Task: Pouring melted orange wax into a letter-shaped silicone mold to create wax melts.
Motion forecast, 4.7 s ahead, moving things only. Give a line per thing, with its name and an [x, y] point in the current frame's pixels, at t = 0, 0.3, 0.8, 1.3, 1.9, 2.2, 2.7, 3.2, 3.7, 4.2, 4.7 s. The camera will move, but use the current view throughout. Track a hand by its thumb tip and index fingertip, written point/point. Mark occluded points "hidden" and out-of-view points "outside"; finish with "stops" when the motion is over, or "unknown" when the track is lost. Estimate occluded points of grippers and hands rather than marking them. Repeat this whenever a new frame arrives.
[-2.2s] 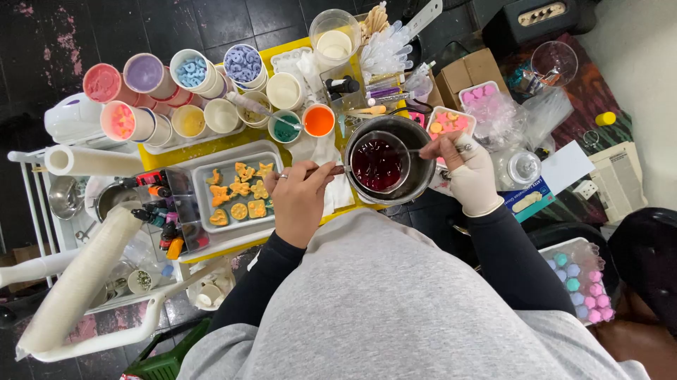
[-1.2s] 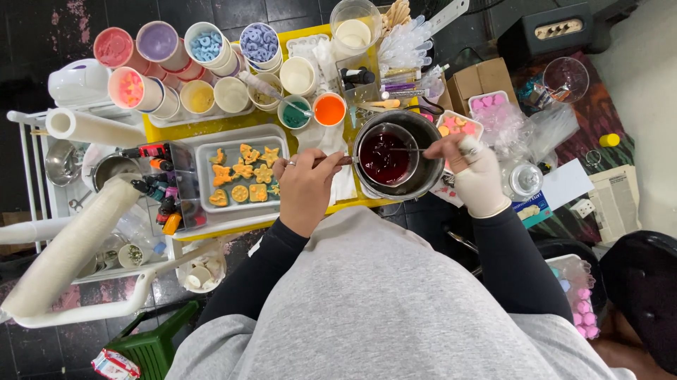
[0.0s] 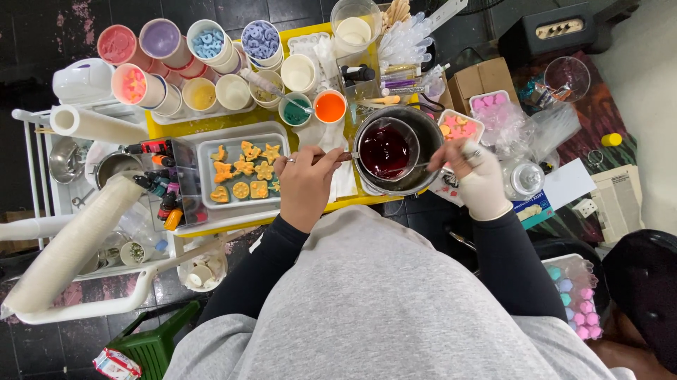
thin metal stirring rod: [425, 165] [424, 164] [420, 148] [424, 164] [420, 158] [418, 147] [411, 163] [412, 153] [421, 141] [423, 143] [415, 152]
right hand: [448, 150]/[438, 158] [443, 150]/[433, 158] [439, 146]/[429, 151] [444, 149]/[434, 158] [431, 151]/[423, 157] [435, 142]/[424, 148] [421, 152]/[413, 158] [423, 145]/[416, 152] [431, 131]/[424, 138] [435, 127]/[428, 133] [425, 149]/[417, 157]

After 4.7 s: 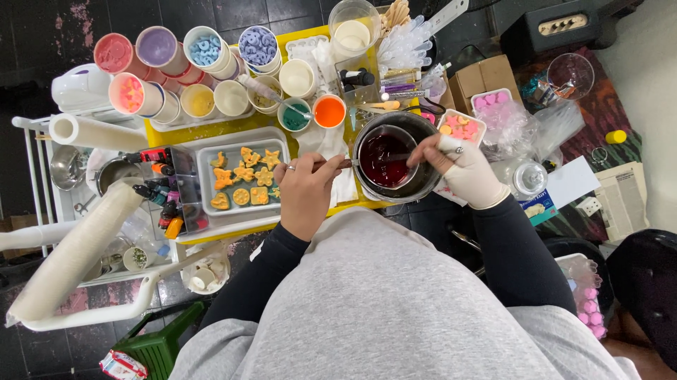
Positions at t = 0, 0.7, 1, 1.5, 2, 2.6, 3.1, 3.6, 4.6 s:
thin metal stirring rod: [415, 155] [409, 156] [419, 152] [409, 183] [404, 176] [417, 156] [420, 162] [413, 178] [411, 171]
right hand: [425, 152]/[416, 160] [414, 149]/[408, 157] [427, 141]/[421, 151] [408, 179]/[403, 179] [400, 180]/[395, 180] [424, 154]/[417, 154] [427, 160]/[419, 164] [414, 173]/[407, 173] [414, 172]/[406, 171]

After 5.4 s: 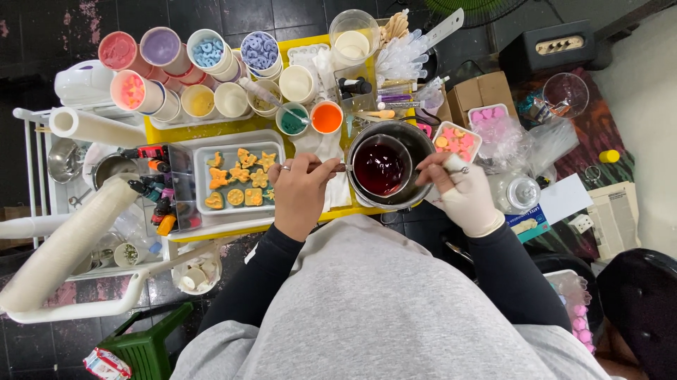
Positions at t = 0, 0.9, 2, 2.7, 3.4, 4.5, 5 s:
thin metal stirring rod: [423, 173] [416, 171] [406, 170] [418, 156] [400, 162] [420, 154] [420, 154]
white paper cup: [297, 83] [297, 83] [297, 83] [297, 83] [297, 83] [301, 78] [313, 69]
left hand: [329, 173]/[336, 163] [328, 172]/[335, 162] [332, 173]/[337, 164] [331, 174]/[334, 162] [320, 167]/[294, 142] [316, 107]/[310, 78] [324, 92]/[322, 63]
right hand: [430, 168]/[422, 169] [420, 171]/[412, 171] [411, 171]/[405, 168] [445, 150]/[432, 155] [431, 160]/[433, 146] [471, 170]/[486, 155] [467, 182]/[479, 170]

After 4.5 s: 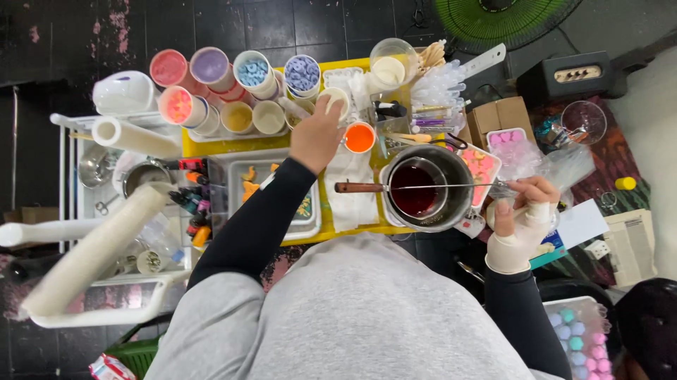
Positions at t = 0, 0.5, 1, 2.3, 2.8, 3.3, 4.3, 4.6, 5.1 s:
white paper cup: [334, 104] [343, 95] [330, 179] [338, 184] stops
white silicone letter mold: [342, 80] [342, 80] [342, 80] [348, 81] [347, 83] [354, 82] [354, 61] [348, 55] [271, 150]
small translucent white silicone mold: hidden hidden [343, 99] hidden hidden hidden hidden hidden [263, 140]
left hand: [344, 130]/[340, 102] [349, 114]/[350, 87] [334, 199]/[333, 159] [343, 98]/[340, 77] [348, 97]/[338, 68] [354, 91]/[325, 53] [346, 85]/[345, 52] [342, 81]/[335, 45] [258, 152]/[232, 122]
right hand: [497, 202]/[512, 188] [492, 213]/[505, 202] [495, 207]/[507, 197] [484, 212]/[493, 204] [479, 212]/[486, 203] [476, 210]/[484, 202] [470, 210]/[480, 201] [471, 211]/[482, 201] [440, 204]/[445, 196]

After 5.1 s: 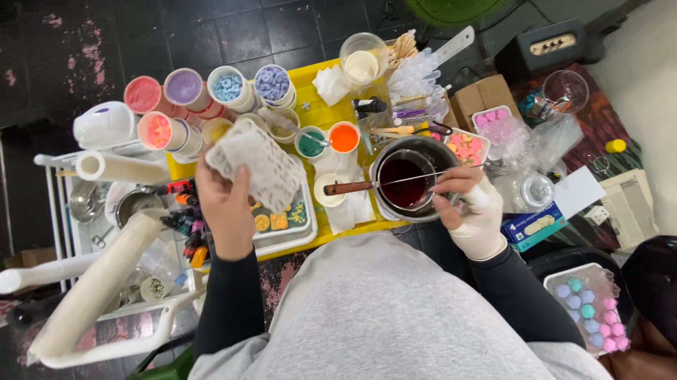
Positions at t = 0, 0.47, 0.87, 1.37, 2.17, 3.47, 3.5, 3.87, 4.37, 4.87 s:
white paper cup: [331, 189] [331, 189] [331, 189] [327, 189] [328, 103] [336, 105] stops
white silicone letter mold: [257, 166] [304, 228] [355, 203] [414, 210] [428, 210] stops
small translucent white silicone mold: [250, 155] [308, 222] [359, 190] [420, 199] [434, 199] stops
left hand: [246, 167]/[216, 140] [293, 243]/[276, 201] [302, 210]/[287, 182] [335, 207]/[329, 169] [337, 125]/[323, 82] [333, 92]/[326, 102] [332, 90]/[325, 106] [330, 84]/[322, 110] stops
right hand: [435, 196]/[439, 188] [315, 256]/[303, 180] [355, 205]/[357, 168] [414, 214]/[417, 169] [427, 212]/[432, 172] stops

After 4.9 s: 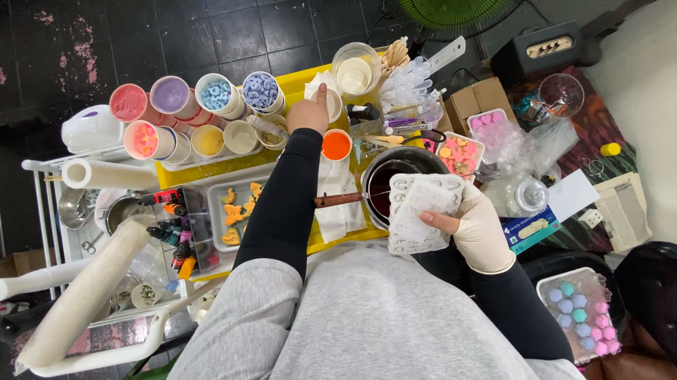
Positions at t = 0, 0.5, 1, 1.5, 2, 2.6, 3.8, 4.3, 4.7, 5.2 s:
white silicone letter mold: [423, 214] [422, 212] [422, 210] [422, 210] [416, 208] [404, 215] [311, 218] [254, 223] [299, 215] [345, 202]
small translucent white silicone mold: [428, 203] [428, 200] [427, 199] [428, 199] [423, 197] [408, 205] [319, 220] [361, 212] [399, 220] [410, 239]
left hand: [322, 86]/[314, 114] [328, 92]/[312, 115] [324, 89]/[313, 112] [323, 86]/[314, 110] [314, 117]/[297, 116] [275, 115]/[266, 94] [301, 227]/[305, 202] [215, 229]/[229, 207] [276, 210]/[283, 198] [328, 191]/[329, 181]
right hand: [422, 218]/[426, 181] [419, 213]/[424, 179] [421, 213]/[427, 179] [421, 214]/[427, 180] [414, 211]/[418, 176] [403, 219]/[405, 179] [316, 235]/[329, 189] [362, 218]/[383, 163] [399, 222]/[424, 207] [412, 239]/[423, 230]

